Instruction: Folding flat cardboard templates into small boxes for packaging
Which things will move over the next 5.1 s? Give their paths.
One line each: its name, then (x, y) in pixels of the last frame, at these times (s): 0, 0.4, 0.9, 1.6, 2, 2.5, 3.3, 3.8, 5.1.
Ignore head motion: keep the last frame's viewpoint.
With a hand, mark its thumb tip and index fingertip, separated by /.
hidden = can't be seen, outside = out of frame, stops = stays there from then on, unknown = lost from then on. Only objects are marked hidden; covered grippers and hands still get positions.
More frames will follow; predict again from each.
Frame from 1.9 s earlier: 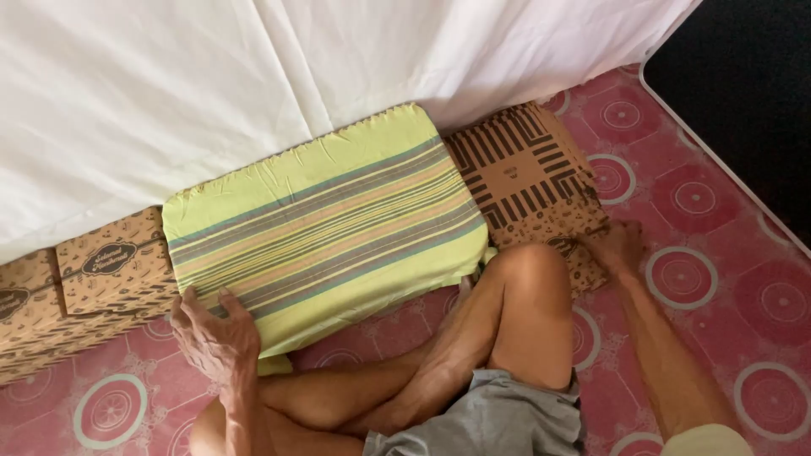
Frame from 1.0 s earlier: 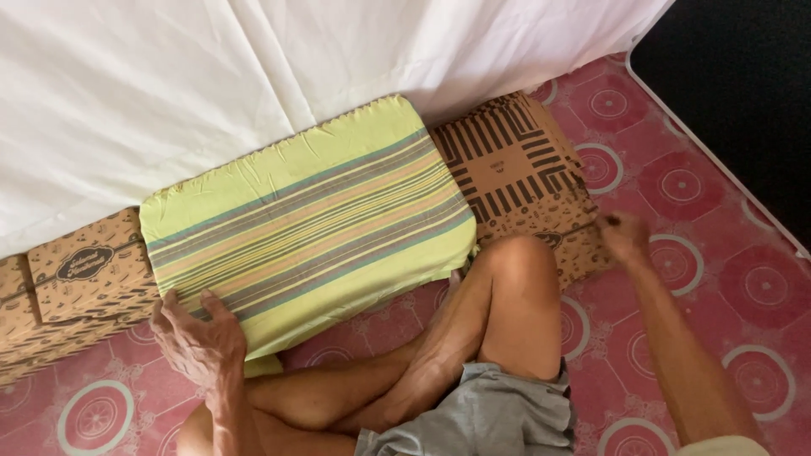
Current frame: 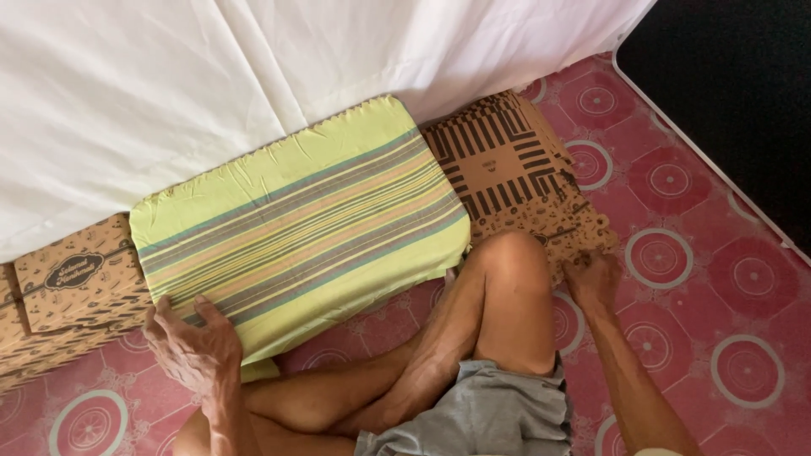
brown printed cardboard box template: (517, 187) (518, 188) (514, 188) (513, 188) (515, 189) (515, 187) (522, 141) (533, 67) (388, 94)
left hand: (198, 299)/(169, 296) (200, 298)/(169, 296) (202, 299)/(169, 296) (195, 304)/(161, 300) (196, 305)/(162, 300) (195, 309)/(164, 306) (377, 292)/(333, 233) (459, 181)/(444, 144) (341, 157)/(329, 138)
right hand: (566, 265)/(575, 268) (575, 268)/(584, 270) (565, 261)/(582, 275) (558, 263)/(580, 257) (561, 263)/(582, 256) (589, 258)/(597, 249) unknown

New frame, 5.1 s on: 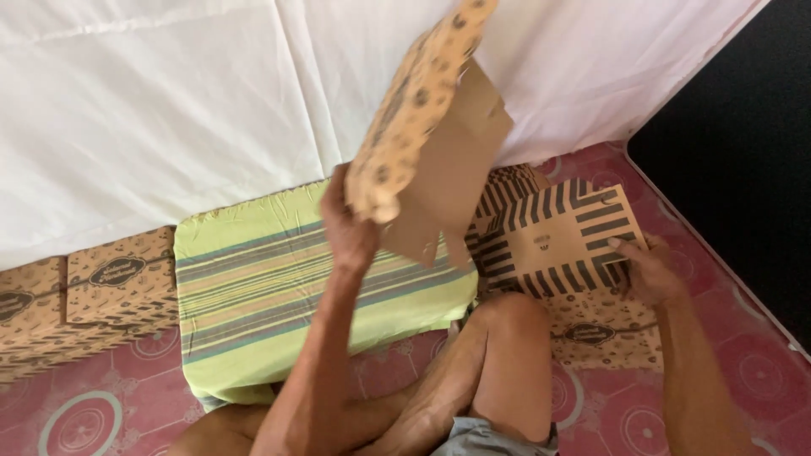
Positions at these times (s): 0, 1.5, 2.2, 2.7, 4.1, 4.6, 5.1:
brown printed cardboard box template: (428, 139) (267, 255) (254, 251) (261, 248) (307, 285) (303, 306) (308, 302)
brown printed cardboard box template: (568, 269) (522, 279) stops
left hand: (379, 187)/(371, 169) (185, 333)/(170, 331) (352, 367)/(323, 338) (323, 369)/(305, 348) (279, 367)/(292, 353) (294, 348)/(309, 343) (287, 341)/(310, 346)
right hand: (613, 244)/(610, 236) (390, 255)/(396, 241) (359, 314)/(356, 283) (354, 326)/(341, 282) (421, 299)/(416, 298) (416, 314)/(410, 307) (415, 302)/(416, 307)

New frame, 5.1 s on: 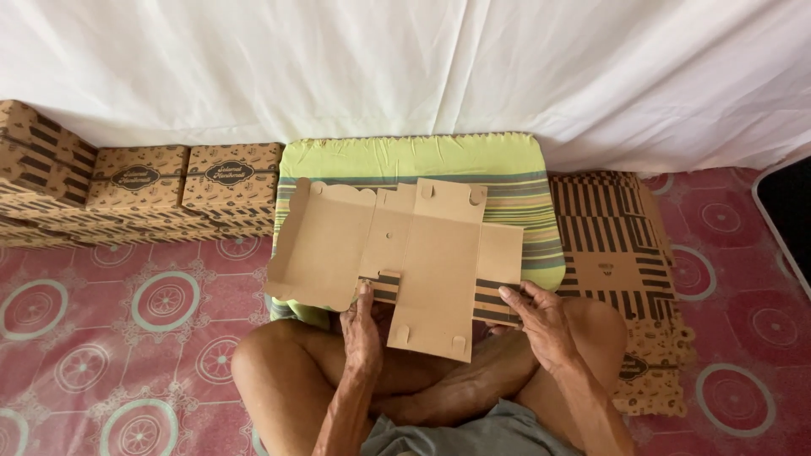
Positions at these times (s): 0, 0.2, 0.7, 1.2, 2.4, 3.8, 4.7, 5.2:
left hand: (368, 287)/(381, 299) (390, 300)/(393, 321) (388, 224)/(383, 197) (397, 205)/(402, 184) (403, 227)/(405, 214) (256, 307)/(247, 281) (283, 279)/(269, 292) (282, 240)/(264, 214)
right hand: (502, 286)/(499, 292) (500, 280)/(500, 289) (492, 267)/(496, 274) (501, 267)/(499, 271) (475, 221)/(477, 200) (479, 270)/(475, 229) (479, 267)/(470, 232) (480, 265)/(478, 231)

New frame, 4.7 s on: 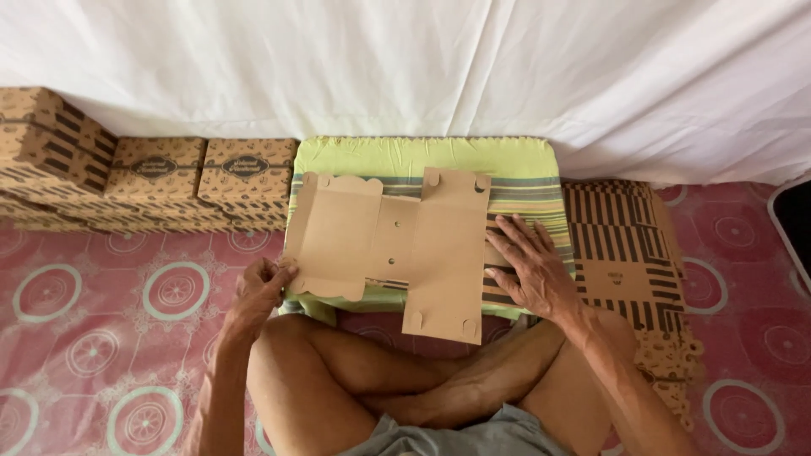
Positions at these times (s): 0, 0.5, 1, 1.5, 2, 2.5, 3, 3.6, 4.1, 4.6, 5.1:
brown printed cardboard box template: (399, 247) (398, 241) (396, 245) (396, 243) (398, 240) (398, 241) (400, 240) (400, 241) (404, 242) (408, 247) (406, 266)
left hand: (295, 268)/(280, 280) (297, 229)/(281, 203) (313, 187)/(318, 159) (315, 179)/(313, 177) (313, 178)/(311, 180) (317, 202)/(314, 181) (320, 202)/(317, 181) (323, 205)/(314, 181) (356, 321)/(372, 322) (322, 294)/(339, 293) (336, 287)/(355, 294)
right hand: (490, 268)/(484, 233) (491, 266)/(491, 232) (492, 267)/(492, 233) (491, 266)/(492, 233) (492, 266)/(493, 233) (492, 264)/(493, 231) (495, 266)/(496, 231) (497, 265)/(500, 229) (514, 310)/(528, 290) (514, 324)/(524, 325) (487, 374)/(497, 375)

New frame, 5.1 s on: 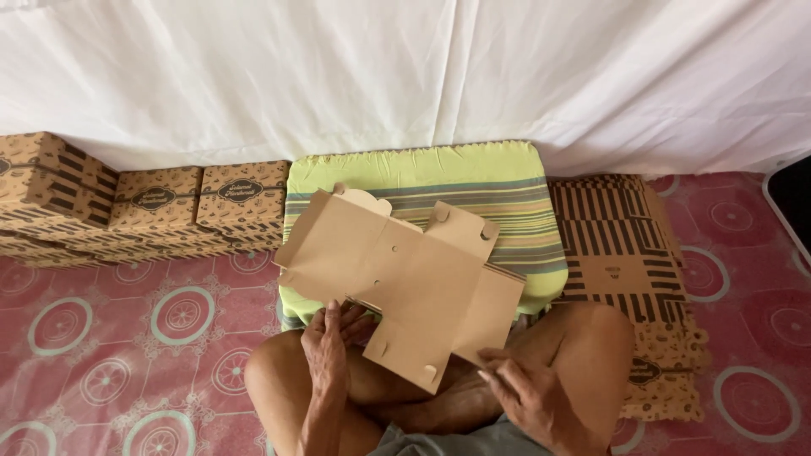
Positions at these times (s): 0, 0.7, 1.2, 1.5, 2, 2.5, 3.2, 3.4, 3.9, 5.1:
brown printed cardboard box template: (398, 276) (384, 286) (417, 216) (443, 187) (434, 191) (432, 200) stops
left hand: (331, 303)/(350, 308) (313, 279)/(332, 283) (352, 182)/(364, 192) (340, 162)/(331, 157) (357, 244)/(354, 240) (386, 277)/(374, 262) (405, 277)/(391, 263) (411, 274)/(394, 261) (412, 271)/(397, 263) (410, 269)/(402, 263)
right hand: (486, 375)/(496, 375) (444, 420)/(438, 409) (422, 359)/(412, 347) (412, 282)/(402, 282) (413, 272)/(407, 268) (438, 276)/(433, 274) (425, 275)/(430, 275) (421, 268)/(432, 269) (432, 267)/(435, 274) (430, 265)/(433, 271)

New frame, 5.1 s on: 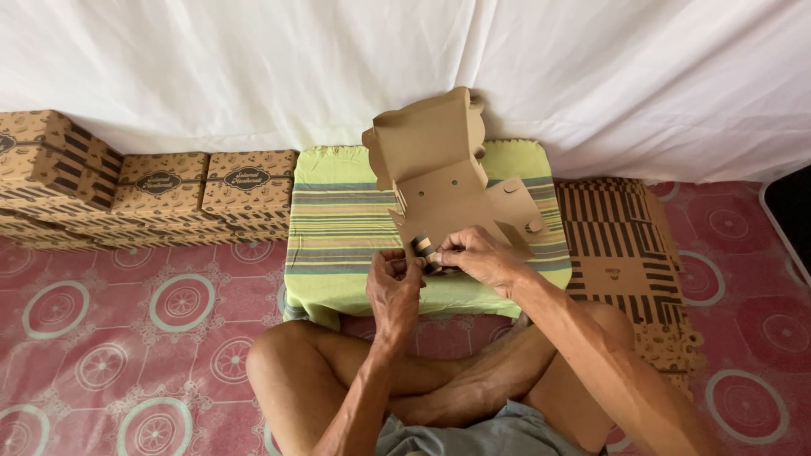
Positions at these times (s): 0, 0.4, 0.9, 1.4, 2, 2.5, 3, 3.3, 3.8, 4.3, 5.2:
left hand: (415, 259)/(407, 254) (420, 256)/(410, 254) (417, 254)/(415, 263) (419, 254)/(418, 262) (415, 255)/(415, 263) (419, 259)/(419, 267) (412, 262)/(413, 268) (410, 263)/(409, 271) (405, 260)/(409, 273) (424, 258)/(412, 278) (422, 256)/(408, 271)
right hand: (435, 257)/(437, 263) (428, 253)/(433, 259) (429, 256)/(430, 259) (426, 256)/(425, 258) (425, 254)/(423, 257) (419, 260)/(429, 263) (419, 256)/(435, 261) (417, 258)/(426, 260) (418, 262)/(419, 262) stops

